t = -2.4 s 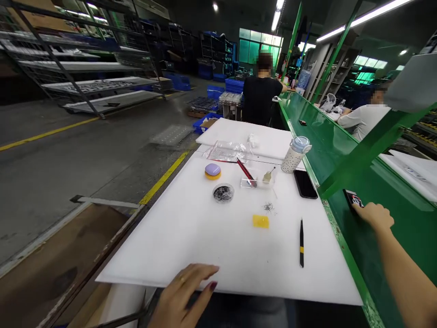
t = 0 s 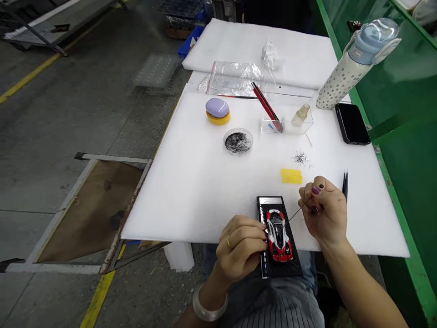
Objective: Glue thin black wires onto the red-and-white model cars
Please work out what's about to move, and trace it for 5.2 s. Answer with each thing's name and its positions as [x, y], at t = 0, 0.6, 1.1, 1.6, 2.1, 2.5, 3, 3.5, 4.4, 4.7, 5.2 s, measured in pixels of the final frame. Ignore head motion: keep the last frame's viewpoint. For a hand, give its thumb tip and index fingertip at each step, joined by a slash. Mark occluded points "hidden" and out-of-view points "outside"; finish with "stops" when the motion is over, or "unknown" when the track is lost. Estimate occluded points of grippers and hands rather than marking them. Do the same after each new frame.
red-and-white model car on black base: [278, 236] [279, 236] [278, 237] [280, 238] [284, 230] [290, 227] stops
black tweezers with yellow band: [345, 186] [345, 186] [345, 186] [373, 205] [370, 173] [346, 169] [342, 153] [350, 152] [343, 156] [343, 156] [339, 175]
thin glue applicator needle: [298, 211] [334, 125] [314, 102] stops
left hand: [264, 238]/[266, 247] [263, 240]/[266, 248] [260, 236]/[266, 250] [265, 241]/[269, 252] [256, 234]/[275, 241] [266, 229]/[280, 234] [265, 225]/[277, 230] stops
right hand: [307, 188]/[320, 201] [366, 110]/[366, 136] [351, 139]/[352, 134] [369, 195]/[350, 185] [354, 175]/[337, 176] [325, 180]/[323, 177] [322, 156]/[325, 158] [325, 156]/[328, 160] [325, 168]/[325, 167] [321, 167]/[324, 167] [312, 175]/[315, 178]

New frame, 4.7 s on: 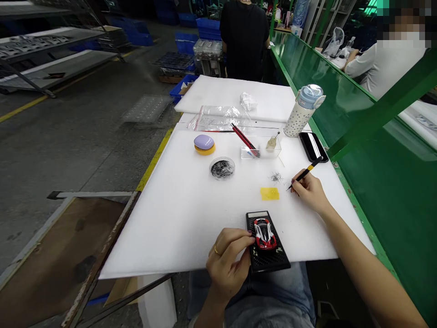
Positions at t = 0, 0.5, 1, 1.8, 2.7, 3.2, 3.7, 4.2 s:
black tweezers with yellow band: [305, 172] [301, 187] [302, 189] [311, 213] [293, 216] stops
right hand: [291, 183]/[294, 182] [282, 190]/[287, 192] [281, 192]/[285, 193] [294, 211]/[297, 214] [283, 217]/[285, 225] stops

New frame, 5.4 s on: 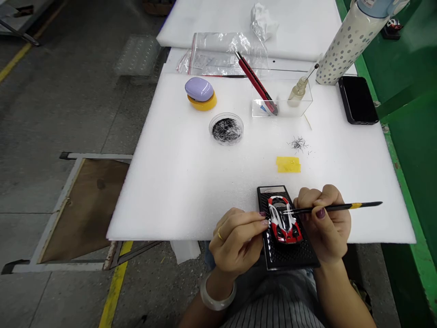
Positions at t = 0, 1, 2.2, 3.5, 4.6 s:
red-and-white model car on black base: [285, 223] [316, 216] [429, 182] outside outside
black tweezers with yellow band: [336, 208] [379, 238] outside [370, 199] [370, 188]
left hand: [262, 220]/[265, 225] [331, 233]/[335, 240] [285, 218]/[288, 223] [271, 233]/[269, 241] [264, 230]/[268, 241]
right hand: [316, 206]/[319, 210] [339, 227]/[351, 224] outside [353, 186]/[357, 189] [356, 177]/[361, 181]

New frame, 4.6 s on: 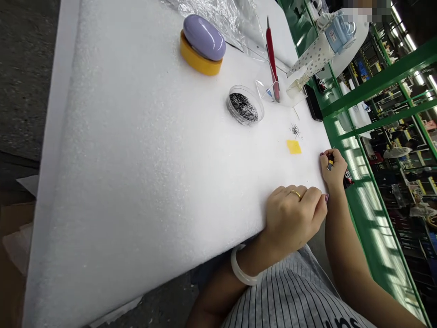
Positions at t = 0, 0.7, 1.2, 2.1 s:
black tweezers with yellow band: [330, 161] [327, 161] [319, 163] [312, 160]
left hand: [322, 194]/[315, 204] [309, 191]/[310, 199] [297, 182]/[290, 189] [286, 174]/[279, 175]
right hand: [323, 156]/[324, 158] [321, 157]/[321, 159] [316, 157]/[312, 159] [312, 152]/[305, 155]

